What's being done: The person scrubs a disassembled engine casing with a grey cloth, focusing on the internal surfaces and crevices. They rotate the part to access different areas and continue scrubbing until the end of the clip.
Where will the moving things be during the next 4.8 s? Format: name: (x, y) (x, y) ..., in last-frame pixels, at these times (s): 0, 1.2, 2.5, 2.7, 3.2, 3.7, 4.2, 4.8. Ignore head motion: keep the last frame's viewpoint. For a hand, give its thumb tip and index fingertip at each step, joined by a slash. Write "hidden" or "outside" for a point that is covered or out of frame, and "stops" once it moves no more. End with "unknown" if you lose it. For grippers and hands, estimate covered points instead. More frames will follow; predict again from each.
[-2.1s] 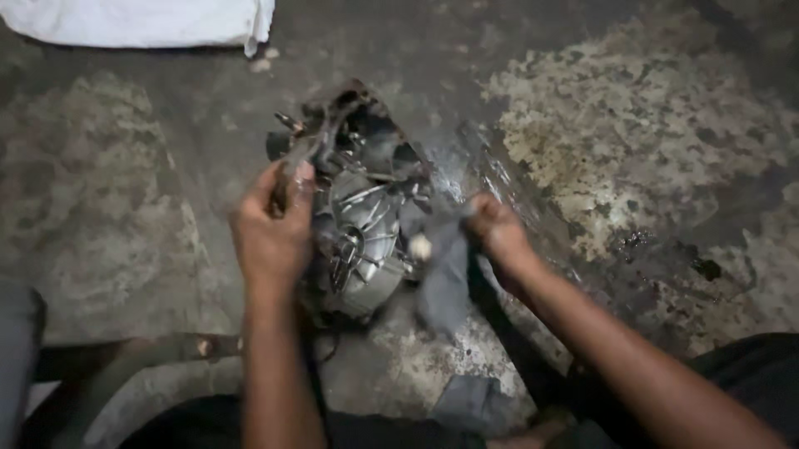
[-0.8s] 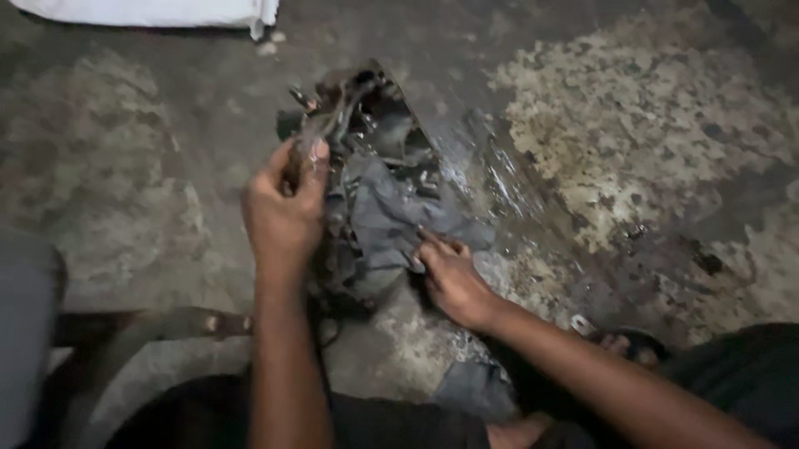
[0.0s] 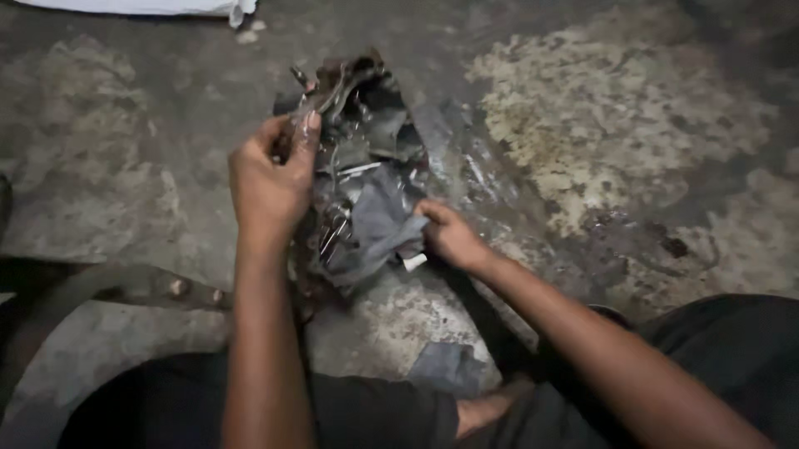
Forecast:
metal engine casing: (353, 175) (329, 175) (353, 183) (351, 180) (354, 177) (353, 179) (348, 182) (354, 178)
grey cloth rag: (378, 227) (389, 222) (401, 246) (427, 256) (511, 221) (541, 257) (399, 258) (388, 258)
left hand: (312, 118)/(295, 123) (350, 112)/(313, 111) (391, 123)/(346, 127) (388, 121)/(347, 122) (383, 121)/(341, 124) (384, 123)/(346, 124) (377, 121)/(337, 126) (416, 126)/(370, 131)
right hand: (427, 222)/(413, 209) (380, 271)/(372, 253) (412, 246)/(402, 237) (424, 220)/(425, 211) (530, 184)/(540, 182) (515, 197)/(496, 158) (410, 261)/(381, 231) (396, 275)/(392, 258)

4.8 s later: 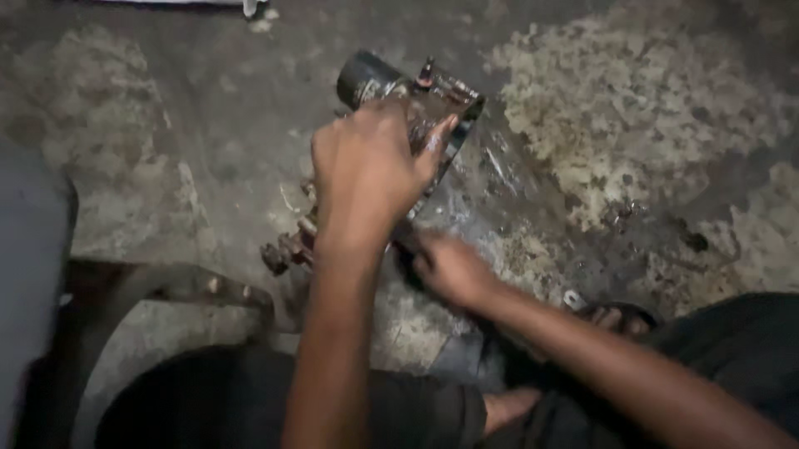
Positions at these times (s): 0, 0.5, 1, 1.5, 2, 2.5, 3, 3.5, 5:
grey cloth rag: (412, 253) (396, 282) (424, 286) (407, 292) (414, 260) (415, 263) (424, 232) (425, 233) (422, 250)
left hand: (452, 121)/(403, 126) (445, 118)/(392, 130) (419, 118)/(367, 126) (438, 118)/(389, 116) (455, 127)/(408, 123) (434, 121)/(386, 125) (417, 119)/(371, 121) (394, 120)/(358, 108) (475, 142)/(417, 141)
right hand: (420, 270)/(415, 253) (403, 291)/(386, 271) (401, 276)/(382, 245) (401, 295)/(373, 265) (424, 279)/(420, 265) (415, 280)/(409, 259) (438, 241)/(426, 202) (428, 242)/(423, 212) (427, 255)/(423, 241)

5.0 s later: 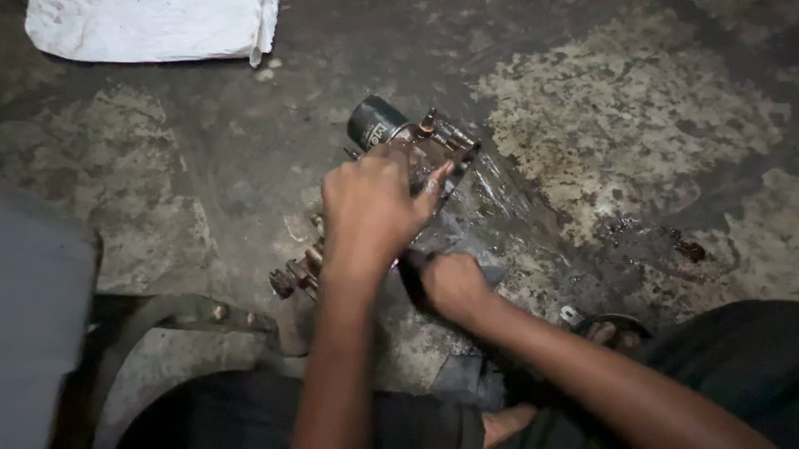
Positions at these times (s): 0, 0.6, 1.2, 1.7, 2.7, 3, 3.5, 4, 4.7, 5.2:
metal engine casing: (385, 202) (377, 205) (376, 202) (370, 207) (389, 199) (387, 203) (388, 200) (392, 203) (367, 205) (378, 199)
grey cloth rag: (422, 274) (409, 268) (420, 271) (417, 271) (425, 282) (420, 284) (418, 332) (429, 293) (453, 272) (420, 272)
left hand: (449, 176)/(400, 178) (422, 174)/(376, 187) (433, 172)/(386, 188) (427, 170)/(387, 173) (443, 179)/(398, 178) (436, 184)/(398, 176) (439, 184)/(400, 183) (431, 170)/(389, 168) (376, 169)/(351, 147) (417, 172)/(381, 183)
right hand: (427, 279)/(422, 265) (414, 269)/(411, 247) (430, 276)/(424, 256) (422, 268)/(425, 256) (423, 282)/(423, 273) (425, 273)/(424, 262) (391, 288)/(378, 272) (422, 292)/(416, 276) (437, 262)/(424, 243) (416, 246)/(412, 229)

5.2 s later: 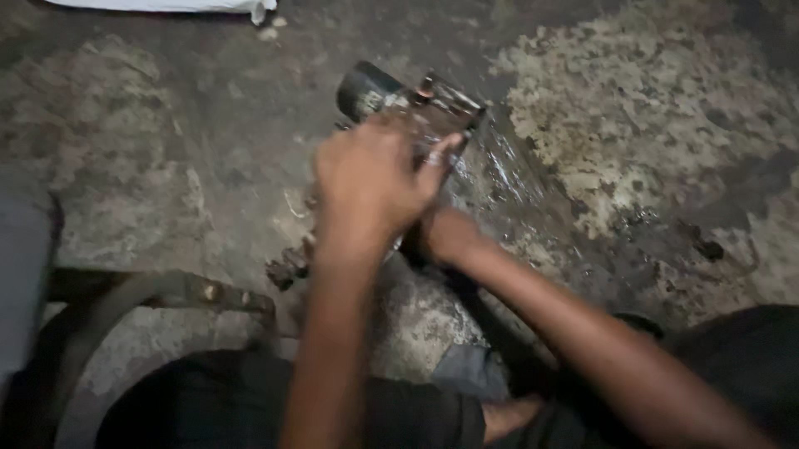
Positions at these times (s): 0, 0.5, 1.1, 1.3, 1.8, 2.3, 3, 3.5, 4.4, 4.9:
metal engine casing: (387, 175) (395, 184) (378, 178) (382, 180) (369, 178) (365, 184) (363, 178) (363, 176) (355, 192) (372, 233)
grey cloth rag: (422, 256) (422, 275) (401, 239) (392, 287) (388, 297) (405, 295) (403, 245) (416, 280) (449, 273) (459, 268)
left hand: (433, 148)/(392, 157) (445, 156)/(400, 152) (393, 132)/(356, 109) (397, 135)/(364, 114) (381, 116)/(347, 109) (376, 118)/(344, 117) (376, 128)/(349, 118) (381, 125)/(351, 117) (365, 119)/(343, 112) (334, 147)/(327, 161)
right hand: (420, 229)/(416, 210) (412, 231)/(401, 229) (402, 262)/(402, 213) (376, 262)/(376, 230) (378, 276)/(376, 237) (391, 268)/(382, 233) (407, 248)/(397, 213) (401, 243)/(387, 207) (430, 249)/(413, 207) (443, 268)/(425, 237)

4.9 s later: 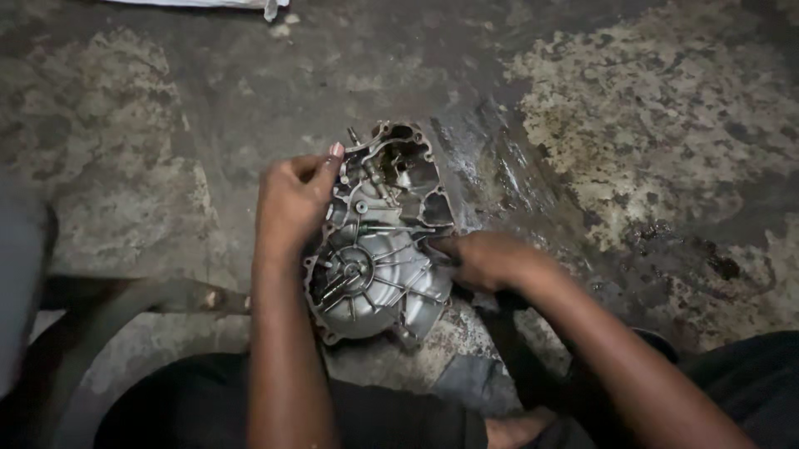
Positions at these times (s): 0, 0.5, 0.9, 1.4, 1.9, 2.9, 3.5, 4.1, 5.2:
grey cloth rag: (464, 277) (465, 286) (475, 281) (449, 335) (444, 350) (447, 341) (478, 378) (489, 369) (474, 381)
left hand: (343, 150)/(334, 163) (348, 147)/(335, 158) (345, 149)/(332, 162) (343, 150)/(331, 159) (346, 149)/(332, 163) (347, 147)/(334, 171) (347, 148)/(331, 170) (345, 150)/(332, 167) (343, 147)/(320, 144)
right hand: (449, 276)/(431, 243) (452, 279)/(432, 249) (479, 282)/(458, 266) (446, 339)/(427, 312) (453, 336)/(428, 303) (443, 349)/(429, 306) (436, 357)/(409, 328) (469, 337)/(417, 331) (425, 323)/(418, 320)

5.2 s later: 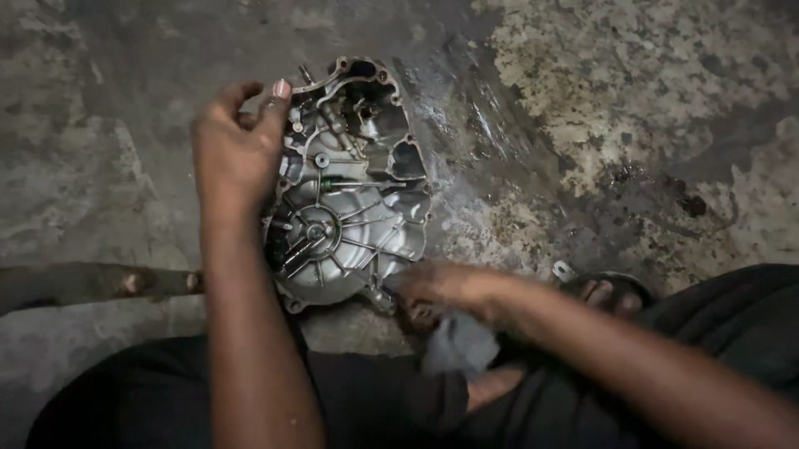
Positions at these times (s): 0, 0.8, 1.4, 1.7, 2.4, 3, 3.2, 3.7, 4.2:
grey cloth rag: (452, 337) (455, 337) (418, 320) (458, 328) (433, 331) (427, 336) (486, 333) (510, 339) (448, 294)
right hand: (398, 283)/(392, 280) (406, 300)/(391, 273) (418, 327)/(385, 297) (410, 294)/(378, 272) (412, 315)/(382, 300) (422, 334)/(388, 296) (433, 319)/(393, 289) (451, 330)/(414, 305) (431, 283)/(419, 261)

